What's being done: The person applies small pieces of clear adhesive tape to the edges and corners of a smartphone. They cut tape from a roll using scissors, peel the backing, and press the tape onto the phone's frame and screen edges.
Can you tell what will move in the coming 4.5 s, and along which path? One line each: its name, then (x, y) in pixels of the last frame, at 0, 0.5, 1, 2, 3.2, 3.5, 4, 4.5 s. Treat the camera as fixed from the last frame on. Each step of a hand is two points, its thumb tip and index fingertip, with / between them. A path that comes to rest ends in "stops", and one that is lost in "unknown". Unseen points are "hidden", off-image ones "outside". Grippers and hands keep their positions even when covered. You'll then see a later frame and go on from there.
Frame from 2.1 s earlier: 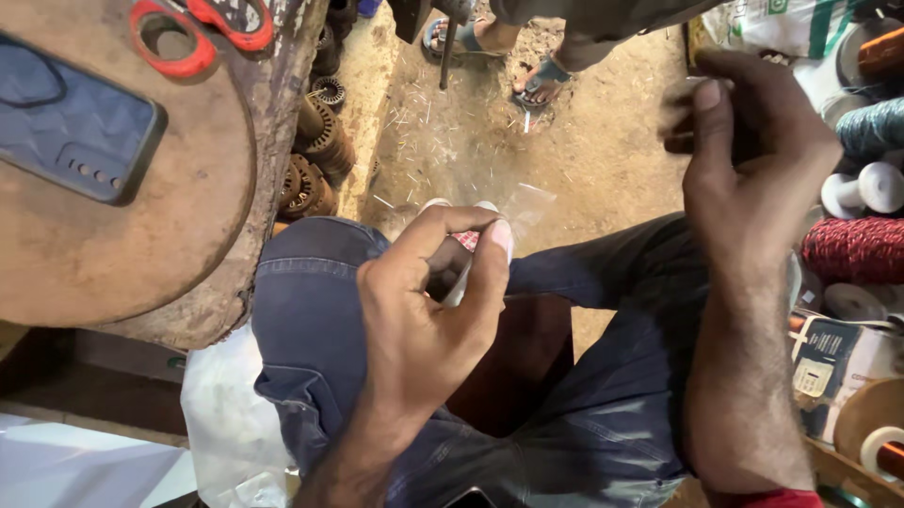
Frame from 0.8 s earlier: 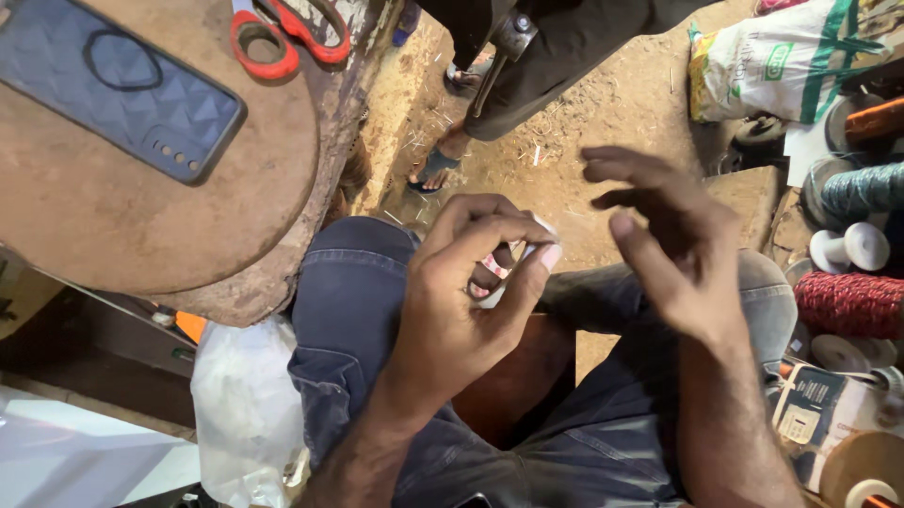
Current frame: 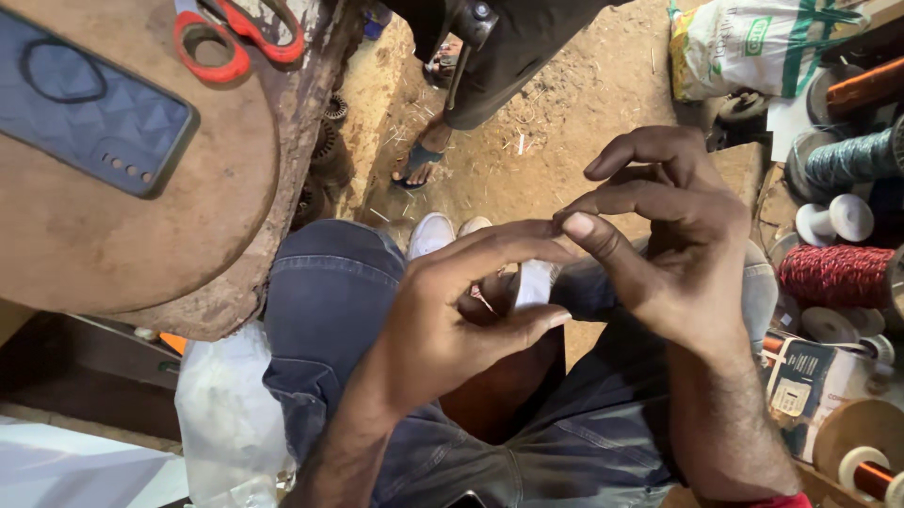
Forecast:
roll of clear adhesive tape: (511, 294) (512, 336) (405, 437) (244, 379) (302, 368) (303, 364) (314, 367) (319, 370)
red-handled scissors: (226, 21) (226, 21) (226, 21) (548, 268) (511, 355) (510, 352) (547, 360) (553, 355)
strip of clear tape: hidden hidden hidden hidden hidden hidden (202, 320) (186, 280)
left hand: (555, 316)/(568, 251) (558, 374)/(571, 248) outside/(359, 384) outside outside/(211, 304) outside/(209, 302) outside/(220, 280) outside/(185, 264)
right hand: (570, 228)/(582, 210) (586, 226)/(593, 201) (309, 111)/(298, 81) (536, 363)/(511, 304) (522, 499)/(497, 415) (509, 493)/(503, 414) (579, 472)/(563, 397) (534, 477)/(536, 363)

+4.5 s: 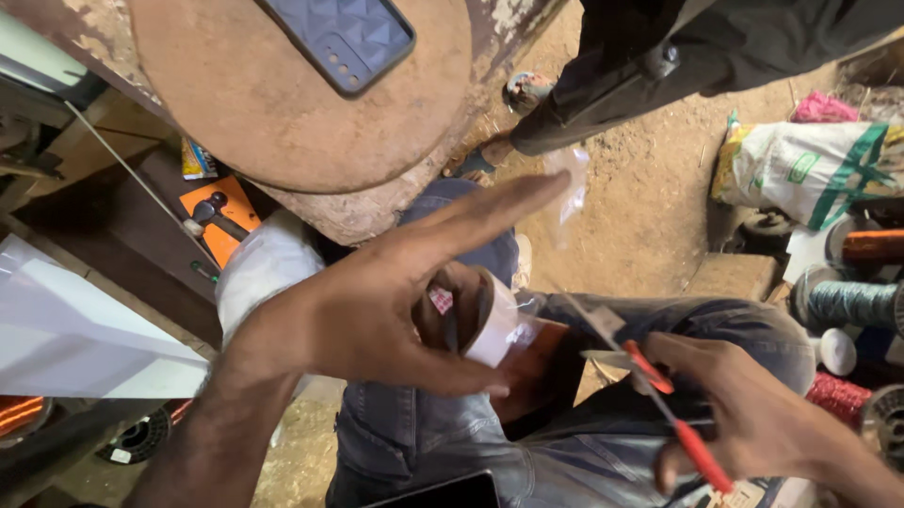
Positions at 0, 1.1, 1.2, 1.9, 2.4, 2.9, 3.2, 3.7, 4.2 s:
roll of clear adhesive tape: (475, 316) (474, 311) (474, 311) (475, 313) (441, 297) (291, 121) (295, 146) stops
red-handled scissors: (643, 381) (568, 345) (567, 346) (570, 340) (614, 283) (586, 216) (589, 185) (728, 245) (791, 255)
strip of clear tape: (565, 195) (517, 161) (516, 160) (501, 143) (414, 124) (424, 134) (429, 138) hidden hidden
small piece of clear tape: hidden hidden hidden hidden (597, 225) (572, 168) (585, 143) (736, 178) (868, 210)
left hand: (497, 386)/(558, 183) (515, 409)/(498, 178) (515, 407)/(494, 177) (511, 389)/(487, 171) (455, 342)/(389, 137) (386, 143)/(384, 97) (401, 158)/(414, 129) (669, 203)/(681, 151) (795, 224)/(792, 190)
right hand: (639, 471)/(646, 379) (550, 427)/(599, 341) (555, 423)/(601, 344) (563, 394)/(611, 347) (576, 339)/(644, 318) (562, 275)/(625, 209) (577, 235)/(634, 169) (721, 279)/(798, 232) (778, 300)/(830, 248)

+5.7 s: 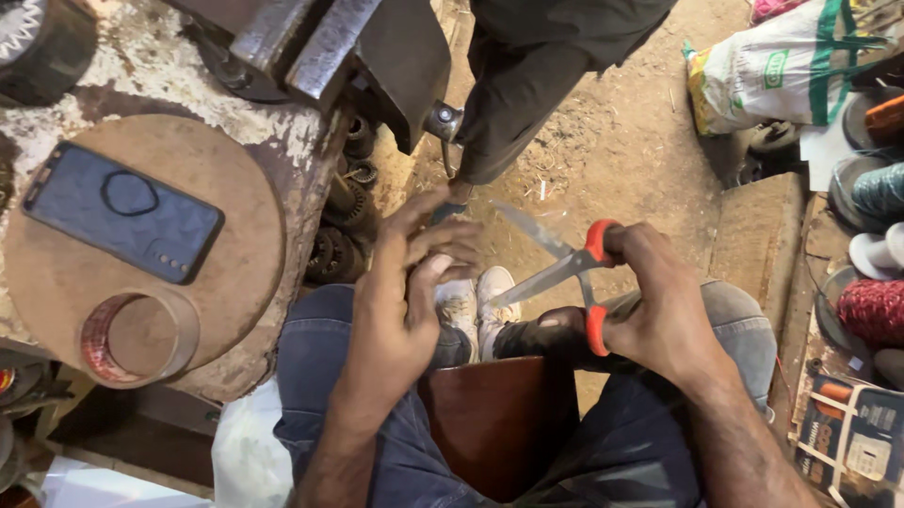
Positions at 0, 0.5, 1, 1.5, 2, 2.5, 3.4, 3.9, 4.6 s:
red-handled scissors: (576, 264) (555, 284) (547, 290) (535, 290) (339, 202) (249, 147) stops
small piece of clear tape: hidden (506, 268) (479, 294) (373, 236) (226, 296) (272, 287) (290, 263) (350, 273) (359, 272)
left hand: (444, 254)/(442, 191) (427, 267)/(429, 252) (467, 289)/(463, 273) (342, 251)/(338, 242) (192, 306)/(190, 286) (224, 306)/(221, 290) (283, 279)/(284, 267) (335, 284)/(325, 268) (340, 286)/(345, 264)
right hand: (559, 322)/(604, 247) (593, 327)/(588, 264) (583, 341)/(579, 278) (557, 342)/(548, 281) (323, 308)/(329, 268) (317, 272)/(314, 255) (409, 224)/(397, 202) (369, 275)/(372, 256) (376, 281)/(376, 251)

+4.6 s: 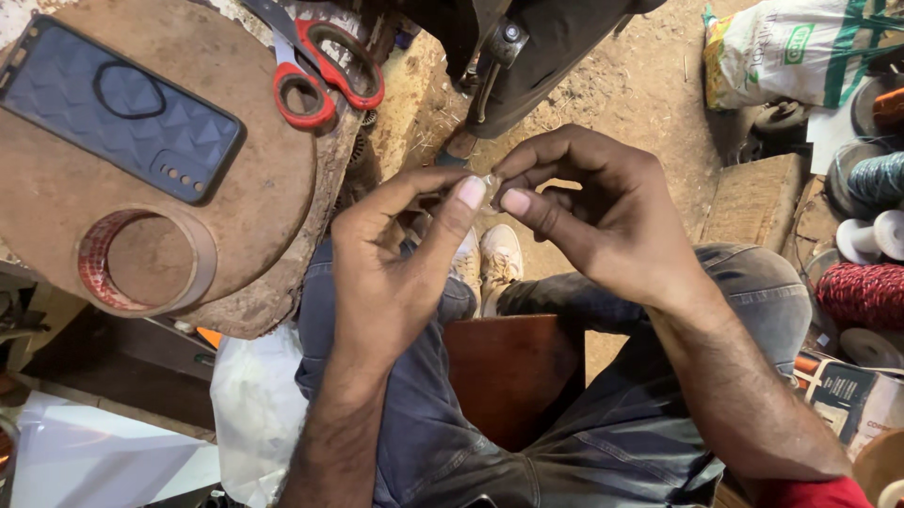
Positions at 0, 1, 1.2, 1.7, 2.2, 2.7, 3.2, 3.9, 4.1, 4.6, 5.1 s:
small piece of clear tape: (490, 189) (490, 178) (459, 162) (453, 163) (457, 165) (466, 173) (469, 169) (469, 176) (467, 179) (470, 179) (478, 184)
left hand: (472, 202)/(472, 179) (474, 205)/(471, 170) (452, 192)/(444, 154) (448, 194)/(437, 157) (451, 198)/(440, 162) (461, 204)/(451, 169) (457, 201)/(446, 162) (457, 205)/(448, 155) (459, 206)/(444, 156) (461, 202)/(449, 161) (473, 210)/(465, 158)
right hand: (510, 200)/(508, 168) (535, 175)/(571, 112) (504, 188)/(522, 163) (478, 194)/(498, 175) (468, 205)/(486, 184) (484, 205)/(497, 187) (496, 201)/(507, 186) (480, 206)/(502, 188) (490, 200)/(495, 174) (488, 207)/(492, 183) (491, 213)/(500, 197)

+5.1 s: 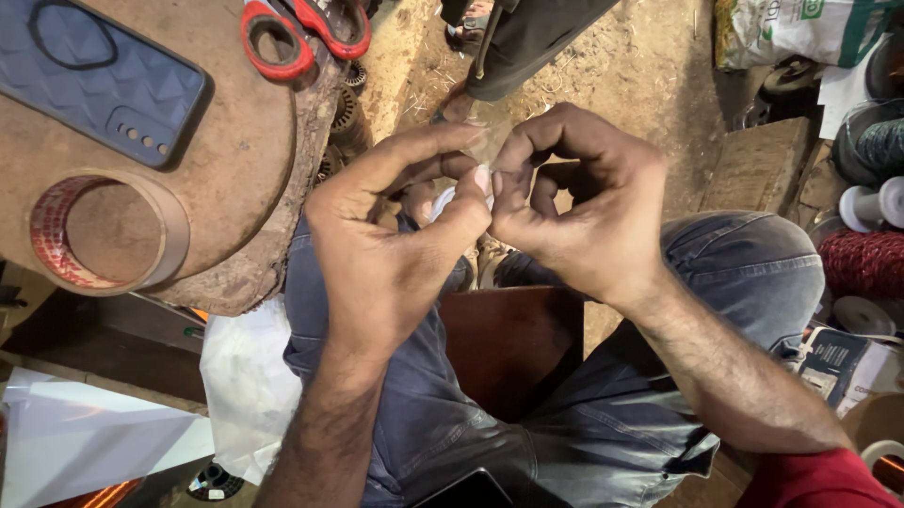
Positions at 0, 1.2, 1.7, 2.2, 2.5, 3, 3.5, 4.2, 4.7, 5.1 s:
small piece of clear tape: (487, 152) (482, 150) (491, 155) (482, 166) (495, 153) (599, 275) (627, 263) (614, 266) (600, 271) (590, 265)
left hand: (482, 183)/(473, 122) (473, 183)/(458, 134) (477, 185)/(468, 136) (474, 197)/(471, 148) (474, 201)/(472, 147) (622, 333)/(621, 322) (601, 350)/(604, 252) (568, 330)/(576, 345) (584, 321)/(529, 334) (584, 293)/(466, 350)
right hand: (500, 185)/(511, 167) (504, 170)/(593, 31) (515, 170)/(636, 109) (572, 109)/(713, 19) (546, 141)/(609, 64) (637, 169)/(686, 99) (665, 213)/(678, 169) (618, 220)/(664, 129) (631, 225)/(692, 186) (678, 217)/(736, 189)

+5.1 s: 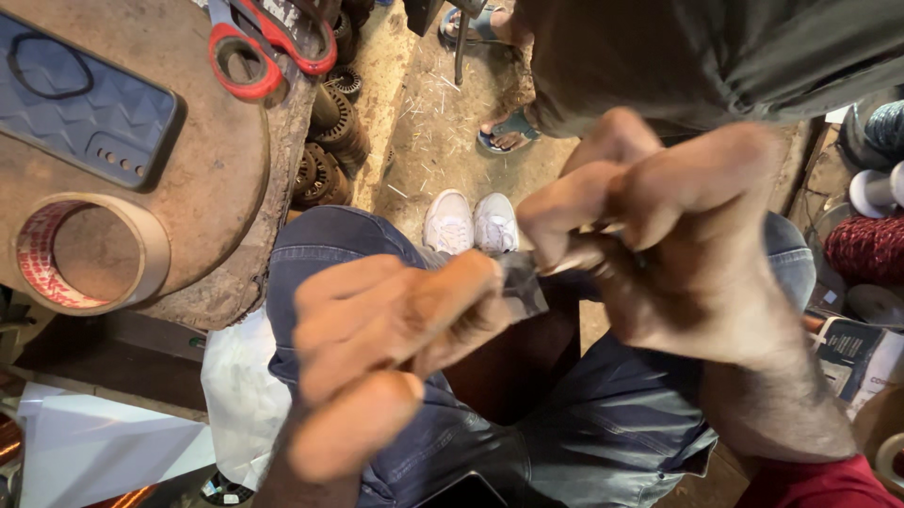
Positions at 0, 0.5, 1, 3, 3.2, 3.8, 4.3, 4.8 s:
smartphone with black screen and silver frame: (463, 494) (463, 494) (463, 494) outside (503, 463) (497, 353) (474, 345) (383, 288)
left hand: (514, 313)/(384, 378) (499, 257)/(382, 337) (455, 218)/(353, 198) outside (525, 486)/(498, 438) (506, 388)/(468, 301) (437, 431)/(344, 369) (382, 474)/(338, 310)
right hand: (622, 228)/(656, 205) (607, 111)/(631, 37) (569, 154)/(645, 9) unknown

